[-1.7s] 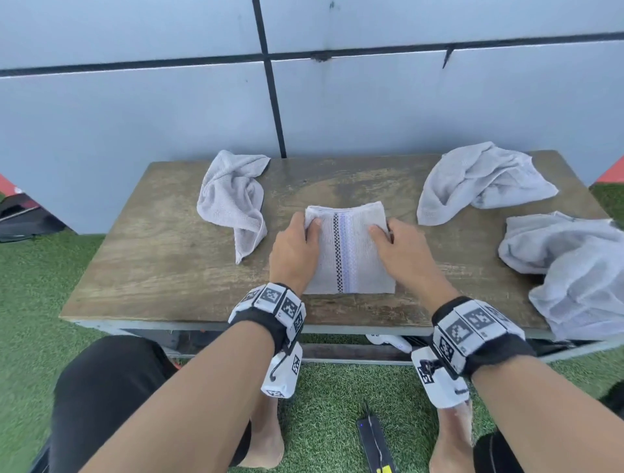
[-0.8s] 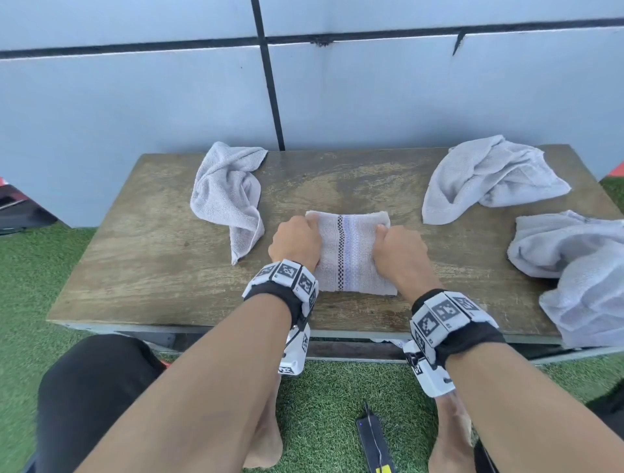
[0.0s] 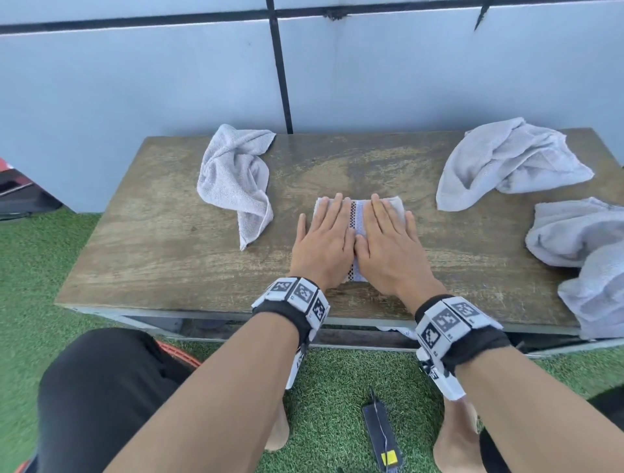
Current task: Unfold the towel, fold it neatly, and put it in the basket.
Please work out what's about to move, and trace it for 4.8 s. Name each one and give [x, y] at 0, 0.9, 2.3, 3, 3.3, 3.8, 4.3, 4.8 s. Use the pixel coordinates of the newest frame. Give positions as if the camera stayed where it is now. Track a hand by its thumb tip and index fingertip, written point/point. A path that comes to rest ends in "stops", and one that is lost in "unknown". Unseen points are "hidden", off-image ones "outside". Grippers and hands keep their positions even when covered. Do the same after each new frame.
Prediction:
folded white towel with checkered stripe: [359, 237] [365, 238] [355, 237] [359, 265] [318, 248] outside [44, 390] [147, 409]
left hand: [347, 228]/[345, 199] [340, 215]/[334, 185] [334, 241]/[307, 219] [332, 278]/[319, 274] [300, 266]/[299, 256] outside [3, 430]/outside [127, 430]/[100, 429]
right hand: [362, 234]/[371, 203] [393, 241]/[408, 246] [394, 246]/[401, 219] [388, 283]/[400, 252] [337, 263]/[330, 264] [3, 281]/outside [44, 389]/[36, 376] [137, 392]/[115, 392]

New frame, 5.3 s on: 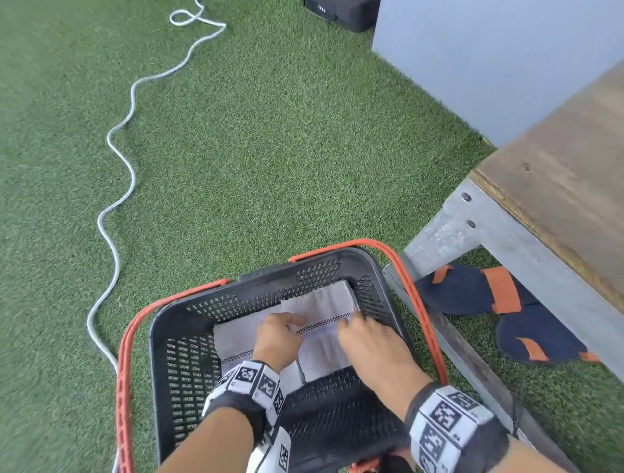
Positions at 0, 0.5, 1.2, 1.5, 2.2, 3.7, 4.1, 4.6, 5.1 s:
folded white towel with checkered stripe: [322, 330] [323, 331] [302, 329] [302, 329] hidden hidden hidden hidden hidden
left hand: [290, 337]/[305, 323] [303, 318]/[307, 311] [478, 204]/[452, 221] unknown
right hand: [374, 347]/[349, 318] [353, 336]/[337, 328] [617, 297]/[587, 272] unknown

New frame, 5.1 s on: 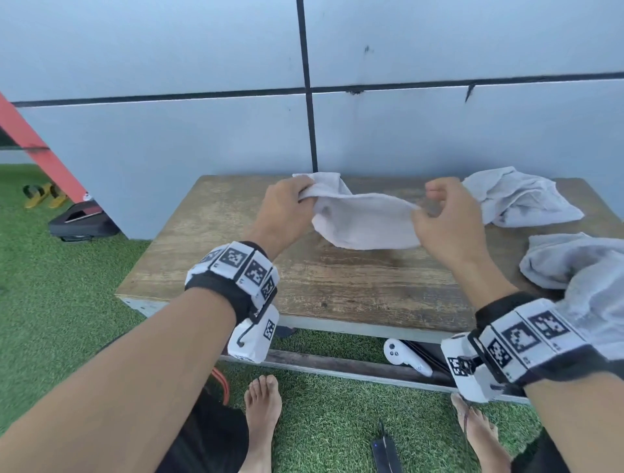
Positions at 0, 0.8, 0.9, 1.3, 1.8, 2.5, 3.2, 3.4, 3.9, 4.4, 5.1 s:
loose white towel with checkered stripe: [359, 216] [373, 248] [378, 246] [386, 243] [390, 247] [379, 253] [378, 262] [374, 266] [387, 271] [401, 266] [394, 285]
left hand: [312, 196]/[312, 209] [381, 203]/[360, 219] [381, 207]/[360, 219] [342, 213]/[331, 224] [344, 232]/[324, 237] [351, 229]/[334, 238] [353, 229]/[346, 243] [382, 239]/[377, 242] [395, 244]/[379, 256] [341, 245]/[337, 256] [389, 278]/[374, 272]
right hand: [417, 208]/[425, 190] [394, 206]/[411, 227] [410, 200]/[429, 221] [455, 204]/[453, 204] [438, 206]/[432, 204] [443, 219]/[450, 236] [438, 240]/[435, 245] [386, 267]/[393, 234] [428, 255]/[436, 236] [481, 219]/[476, 228] [425, 291]/[431, 292]

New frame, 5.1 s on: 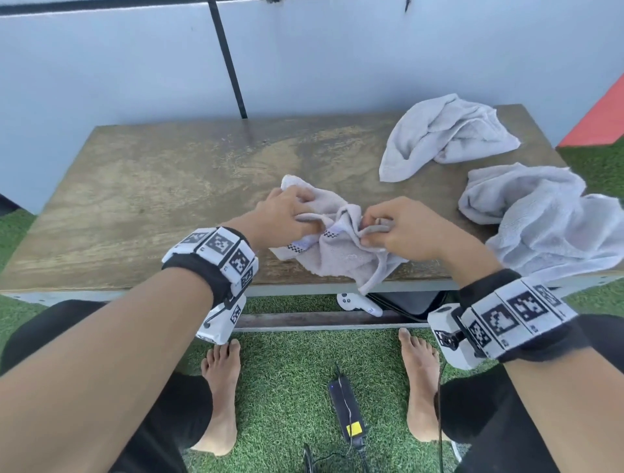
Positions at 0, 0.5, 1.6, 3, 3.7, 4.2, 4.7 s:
loose white towel with checkered stripe: [337, 237] [299, 116] [259, 57] [275, 255] [287, 203] [296, 220] [292, 205]
left hand: [325, 232]/[311, 227] [273, 99]/[254, 113] [163, 43]/[160, 59] [154, 237]/[164, 250] [183, 130]/[186, 142] [226, 152]/[221, 145] [303, 159]/[299, 146]
right hand: [363, 242]/[369, 243] [318, 109]/[320, 113] [350, 33]/[356, 37] [395, 236]/[407, 247] [364, 118]/[363, 125] [342, 144]/[343, 141] [307, 152]/[313, 147]

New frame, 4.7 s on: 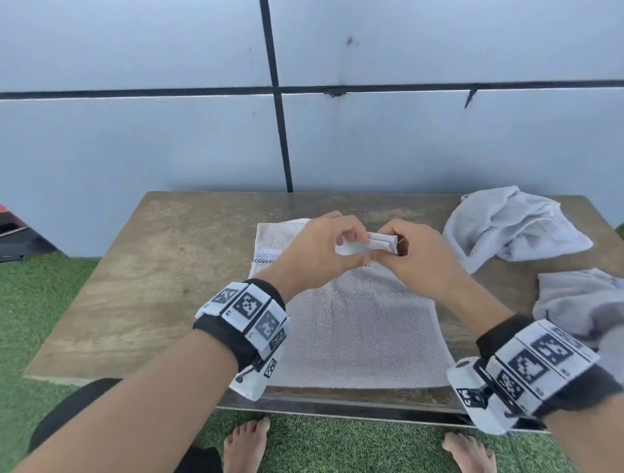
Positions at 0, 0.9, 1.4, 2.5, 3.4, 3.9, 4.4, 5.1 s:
loose white towel with checkered stripe: [351, 310] [351, 318] [353, 315] [350, 316] [350, 315] [351, 314] [353, 317] [361, 325]
left hand: [367, 261]/[362, 247] [364, 259]/[358, 252] [373, 248]/[370, 247] [363, 242]/[362, 246] [365, 248]/[361, 252] [372, 254]/[360, 252] [345, 256]/[333, 262] [317, 304]/[307, 303]
right hand: [370, 252]/[376, 249] [370, 254]/[371, 257] [383, 248]/[377, 248] [379, 245]/[372, 250] [381, 248]/[380, 255] [380, 246]/[380, 253] [403, 235]/[401, 245] [434, 233]/[425, 246]

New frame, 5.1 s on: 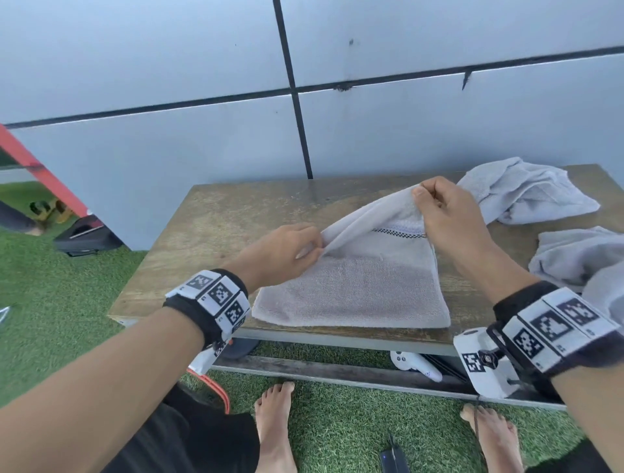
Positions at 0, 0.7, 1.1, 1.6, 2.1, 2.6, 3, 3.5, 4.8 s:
loose white towel with checkered stripe: [359, 267] [361, 267] [355, 265] [346, 260] [351, 266] [354, 278] [355, 279] [349, 247] [344, 228]
left hand: [322, 251]/[316, 253] [287, 232]/[277, 244] [273, 230]/[267, 244] [249, 214]/[256, 208] [261, 246]/[260, 237] [273, 251]/[256, 264] [273, 265]/[263, 273] [244, 198]/[236, 197] [236, 193]/[236, 197]
right hand: [416, 186]/[411, 199] [436, 192]/[430, 205] [448, 187]/[441, 198] [457, 171]/[450, 187] [460, 178]/[453, 195] [468, 203]/[463, 222] [464, 204]/[457, 221] [481, 131]/[472, 140] [462, 104]/[452, 115]

